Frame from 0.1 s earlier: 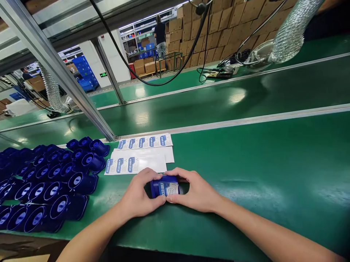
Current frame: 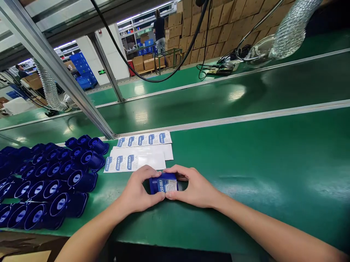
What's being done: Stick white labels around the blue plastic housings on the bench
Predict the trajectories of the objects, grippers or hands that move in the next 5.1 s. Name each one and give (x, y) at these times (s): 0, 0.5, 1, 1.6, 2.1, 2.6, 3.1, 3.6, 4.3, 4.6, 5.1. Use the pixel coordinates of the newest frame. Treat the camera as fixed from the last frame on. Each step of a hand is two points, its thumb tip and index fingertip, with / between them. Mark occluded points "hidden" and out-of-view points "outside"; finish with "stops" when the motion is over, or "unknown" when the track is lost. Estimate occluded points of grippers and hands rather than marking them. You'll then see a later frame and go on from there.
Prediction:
blue plastic housing: (164, 185) (163, 184) (163, 184) (164, 187) (167, 193) (170, 197) (169, 198) (168, 199) (163, 171) (172, 193) (166, 190)
white and blue label: (167, 186) (167, 184) (167, 184) (168, 185) (170, 194) (173, 197) (172, 201) (172, 200) (166, 175) (172, 198) (165, 194)
left hand: (163, 194)/(163, 177) (167, 194)/(162, 182) (167, 192)/(161, 181) (168, 195)/(157, 180) (169, 185)/(158, 179) (167, 178)/(162, 180) (164, 177)/(163, 177) (167, 175)/(162, 177) (153, 172)/(154, 160) (158, 189)/(162, 178) (162, 181)/(160, 172)
right hand: (167, 197)/(163, 176) (168, 197)/(166, 179) (168, 196)/(165, 179) (169, 196)/(165, 180) (169, 189)/(169, 184) (171, 185)/(174, 185) (166, 195)/(167, 189) (173, 202)/(165, 187) (167, 195)/(166, 156) (175, 213)/(170, 163) (171, 194)/(166, 168)

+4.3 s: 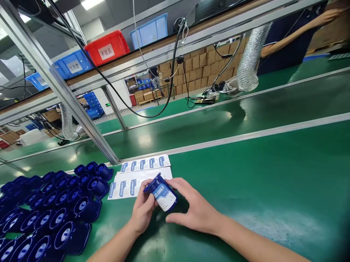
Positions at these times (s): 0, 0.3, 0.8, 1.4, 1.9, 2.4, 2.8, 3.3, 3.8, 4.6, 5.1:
blue plastic housing: (162, 193) (169, 214) (164, 211) (164, 207) (164, 205) (165, 201) (163, 206) (164, 202) (164, 204) (166, 207) (167, 208)
white and blue label: (164, 196) (170, 219) (164, 215) (162, 212) (162, 209) (163, 206) (161, 210) (164, 207) (163, 208) (163, 210) (164, 211)
left hand: (152, 194)/(154, 183) (156, 208)/(160, 200) (160, 202)/(159, 194) (167, 201)/(161, 191) (173, 218)/(160, 187) (160, 204)/(157, 178) (167, 204)/(156, 182) (175, 235)/(152, 179) (168, 216)/(157, 184) (168, 224)/(163, 192) (171, 226)/(164, 195)
right hand: (166, 218)/(163, 178) (175, 238)/(165, 183) (170, 217)/(162, 188) (169, 216)/(160, 190) (171, 213)/(162, 185) (169, 207)/(164, 179) (168, 210)/(161, 187) (165, 214)/(165, 180) (172, 210)/(163, 183) (171, 213)/(161, 186) (174, 212)/(162, 187)

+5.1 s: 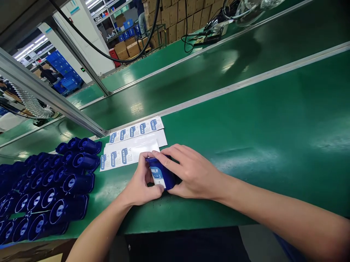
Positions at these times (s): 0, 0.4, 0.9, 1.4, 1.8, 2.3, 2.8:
blue plastic housing: (160, 173) (162, 174) (158, 170) (154, 170) (156, 170) (155, 171) (150, 169)
white and blue label: (157, 177) (158, 177) (157, 173) (155, 173) (158, 173) (160, 173) (156, 170)
left hand: (165, 189)/(157, 161) (168, 190)/(157, 162) (173, 189)/(152, 153) (166, 184)/(147, 151) (172, 192)/(145, 149) (169, 195)/(138, 154) (164, 190)/(137, 151)
right hand: (168, 176)/(153, 154) (169, 176)/(153, 154) (164, 175)/(153, 149) (163, 173)/(152, 149) (163, 176)/(155, 148) (164, 178)/(157, 143) (166, 168)/(154, 158)

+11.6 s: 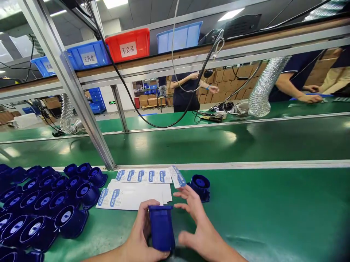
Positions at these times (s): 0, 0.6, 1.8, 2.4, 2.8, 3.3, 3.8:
blue plastic housing: (162, 228) (155, 222) stops
white and blue label: (177, 177) (173, 223) (172, 231) stops
left hand: (170, 257)/(158, 207) (160, 239)/(154, 202) (163, 239)/(155, 202) stops
right hand: (177, 233)/(182, 188) (174, 217)/(183, 224) (172, 225)/(181, 235) stops

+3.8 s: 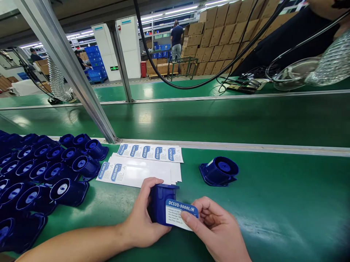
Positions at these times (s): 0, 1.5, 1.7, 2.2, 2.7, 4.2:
blue plastic housing: (162, 205) (162, 205) (162, 205) (162, 205) (170, 213) (175, 199)
white and blue label: (182, 215) (181, 213) (181, 213) (181, 213) (186, 225) (180, 199)
left hand: (170, 225)/(163, 184) (169, 225)/(163, 184) (169, 225)/(163, 184) (172, 222)/(163, 186) (173, 226)/(173, 199) (173, 221)/(156, 186)
right hand: (182, 212)/(191, 219) (181, 208)/(191, 218) (181, 208)/(190, 218) (185, 197)/(194, 208) (173, 211)/(174, 191) (183, 223)/(176, 190)

